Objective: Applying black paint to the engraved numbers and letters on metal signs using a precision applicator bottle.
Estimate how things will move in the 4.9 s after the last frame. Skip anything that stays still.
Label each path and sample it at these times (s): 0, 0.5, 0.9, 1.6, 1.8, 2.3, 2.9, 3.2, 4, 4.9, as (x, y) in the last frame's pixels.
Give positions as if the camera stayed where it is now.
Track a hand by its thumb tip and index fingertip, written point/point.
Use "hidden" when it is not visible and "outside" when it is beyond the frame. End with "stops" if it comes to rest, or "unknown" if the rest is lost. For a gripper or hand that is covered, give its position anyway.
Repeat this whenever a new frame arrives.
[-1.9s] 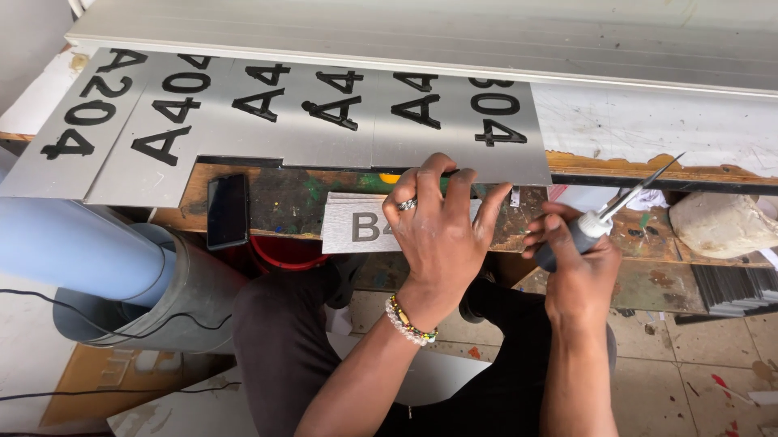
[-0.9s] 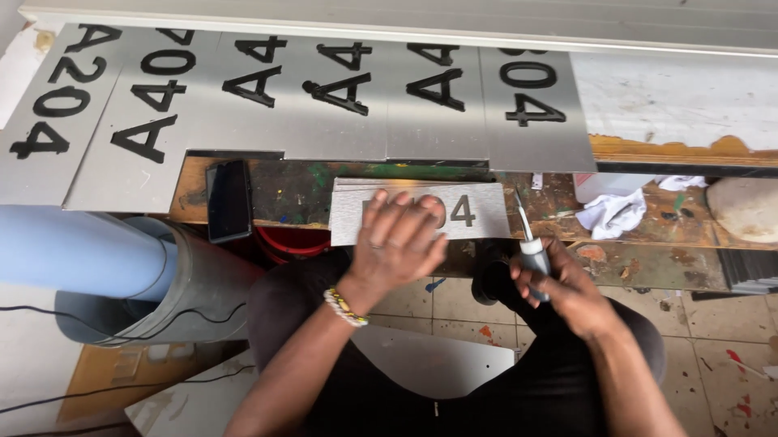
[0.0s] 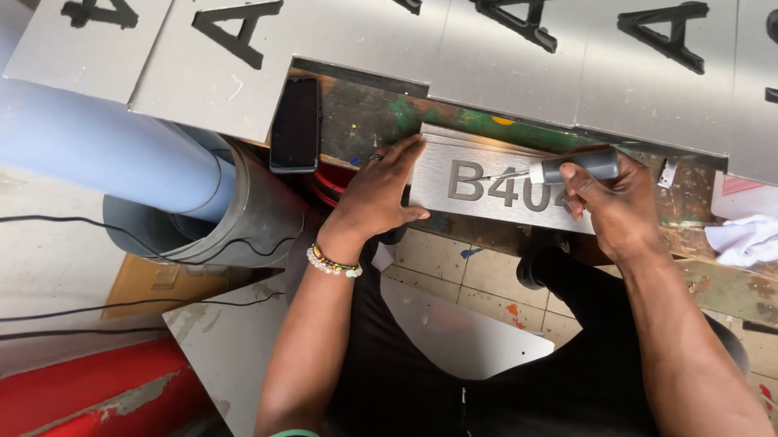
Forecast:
needle-tip black paint applicator bottle: (574, 168) (563, 167) (579, 169) (576, 158) (566, 155) (552, 159) (548, 181) (560, 186) (582, 177) (621, 178)
right hand: (562, 169)/(574, 176) (545, 169)/(557, 163) (558, 169)/(568, 175) (560, 153)/(583, 195) (547, 151)/(566, 202) (531, 161)/(539, 161) (528, 184)/(539, 173) (540, 188)/(553, 180) (562, 181)/(576, 174) (597, 176)/(606, 205)

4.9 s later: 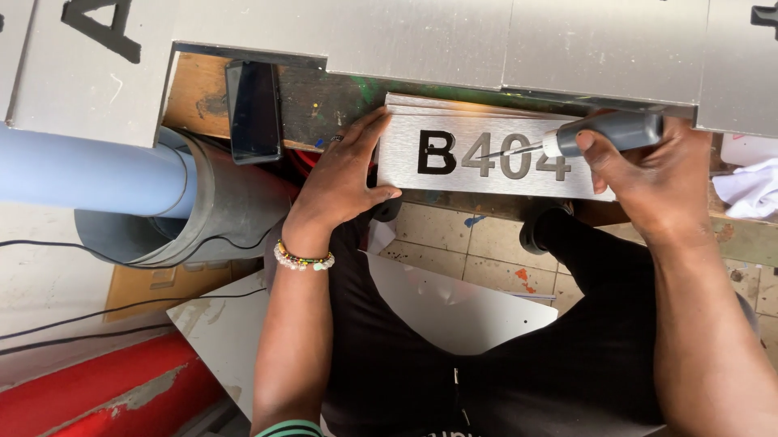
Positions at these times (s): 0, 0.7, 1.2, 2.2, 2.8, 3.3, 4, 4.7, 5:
needle-tip black paint applicator bottle: (604, 134) (611, 138) (604, 136) (594, 124) (602, 151) (648, 146) (625, 132) (650, 141) (661, 152)
right hand: (577, 134)/(589, 166) (591, 143)/(602, 141) (582, 137)/(614, 178) (576, 117)/(601, 166) (575, 157)/(593, 140) (621, 143)/(621, 150) (605, 127)/(624, 183) (635, 130)/(653, 182) (634, 145)/(640, 175)

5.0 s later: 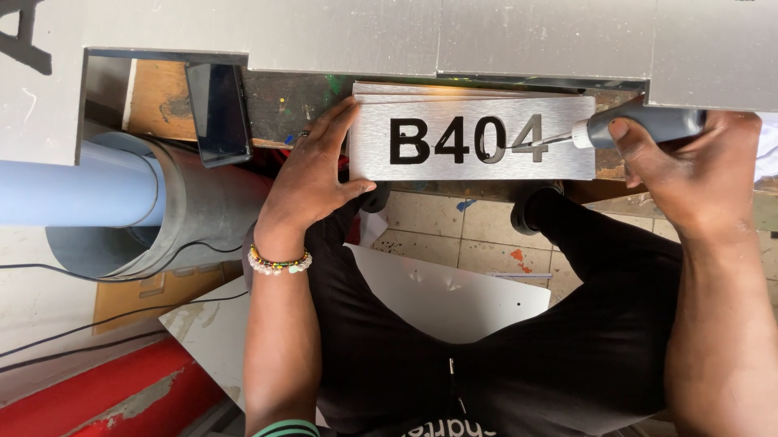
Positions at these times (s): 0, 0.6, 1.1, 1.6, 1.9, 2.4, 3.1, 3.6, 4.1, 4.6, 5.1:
needle-tip black paint applicator bottle: (638, 126) (620, 131) (635, 130) (644, 127) (681, 119) (662, 118) (666, 117) (683, 129) (663, 131) (697, 131) (689, 136)
right hand: (611, 120)/(618, 151) (593, 131)/(599, 138) (605, 127)/(617, 163) (613, 122)/(625, 161) (676, 108)/(664, 133) (647, 104)/(650, 154) (672, 111)/(663, 157) (658, 117)/(663, 152) (634, 123)/(650, 173) (673, 121)/(673, 150) (658, 126)/(660, 159)

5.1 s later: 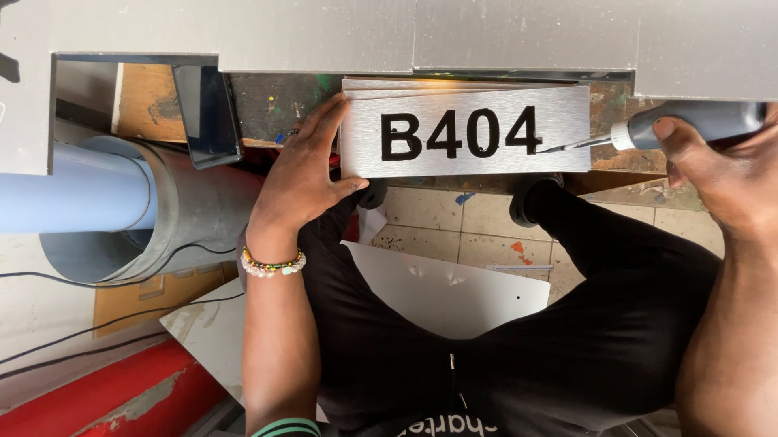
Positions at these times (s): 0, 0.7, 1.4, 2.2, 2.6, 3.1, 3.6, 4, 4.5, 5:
needle-tip black paint applicator bottle: (686, 124) (687, 124) (646, 144) (652, 132) (626, 123) (633, 128) stops
B404 metal sign: (464, 132) (461, 134) (462, 170) (453, 198) (455, 207) (508, 284) (617, 329) outside outside outside
left hand: (364, 184)/(347, 101) (377, 188)/(358, 96) (390, 252)/(362, 151) (387, 302)/(348, 220) (387, 307)/(346, 225) (379, 373)/(359, 259) (438, 405)/(452, 271) outside/(541, 318) outside/(648, 259) outside
right hand: (654, 114)/(657, 148) (677, 149)/(681, 127) (610, 172)/(611, 149) (622, 157)/(622, 128) (612, 159)/(640, 132) (698, 383)/(738, 209) outside outside outside outside

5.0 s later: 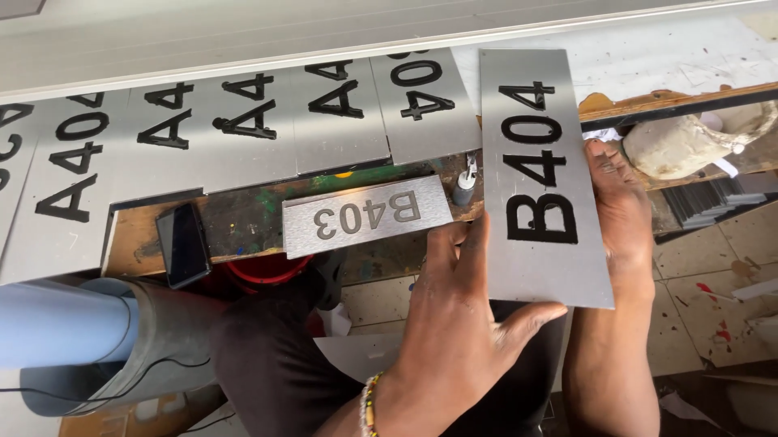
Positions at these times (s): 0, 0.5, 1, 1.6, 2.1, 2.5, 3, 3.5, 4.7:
needle-tip black paint applicator bottle: (464, 188) (464, 188) (464, 188) (464, 188) (464, 188) (444, 186) (464, 175) (475, 180) (473, 187)
B404 metal sign: (539, 170) (549, 136) (523, 105) (517, 88) (536, 84) stops
left hand: (564, 309)/(486, 203) (598, 238)/(508, 178) (551, 223)/(482, 167) (340, 246)/(317, 219) (328, 246)/(307, 189) (323, 255)/(311, 198) (319, 257)/(309, 203) stops
right hand: (588, 145)/(590, 149) (683, 232)/(626, 182) (572, 169)/(586, 119) (558, 135)/(569, 90) (482, 197)/(509, 167) (448, 198)/(450, 176) (470, 173)/(475, 184) (473, 177)/(480, 179) (470, 188)/(472, 186)

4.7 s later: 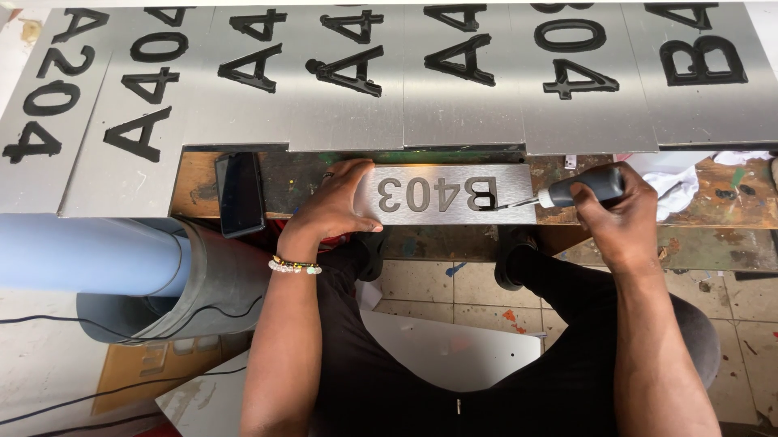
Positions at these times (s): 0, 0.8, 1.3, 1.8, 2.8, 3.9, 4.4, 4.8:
needle-tip black paint applicator bottle: (582, 188) (552, 165) (566, 164) (580, 170) (587, 190) (520, 180) (531, 172) (533, 168)
right hand: (575, 188)/(577, 186) (548, 165)/(555, 184) (569, 166)/(576, 188) (573, 168)/(592, 186) (580, 189)/(596, 188) (512, 180)/(519, 180) (525, 172)/(526, 171) (532, 165)/(556, 194)

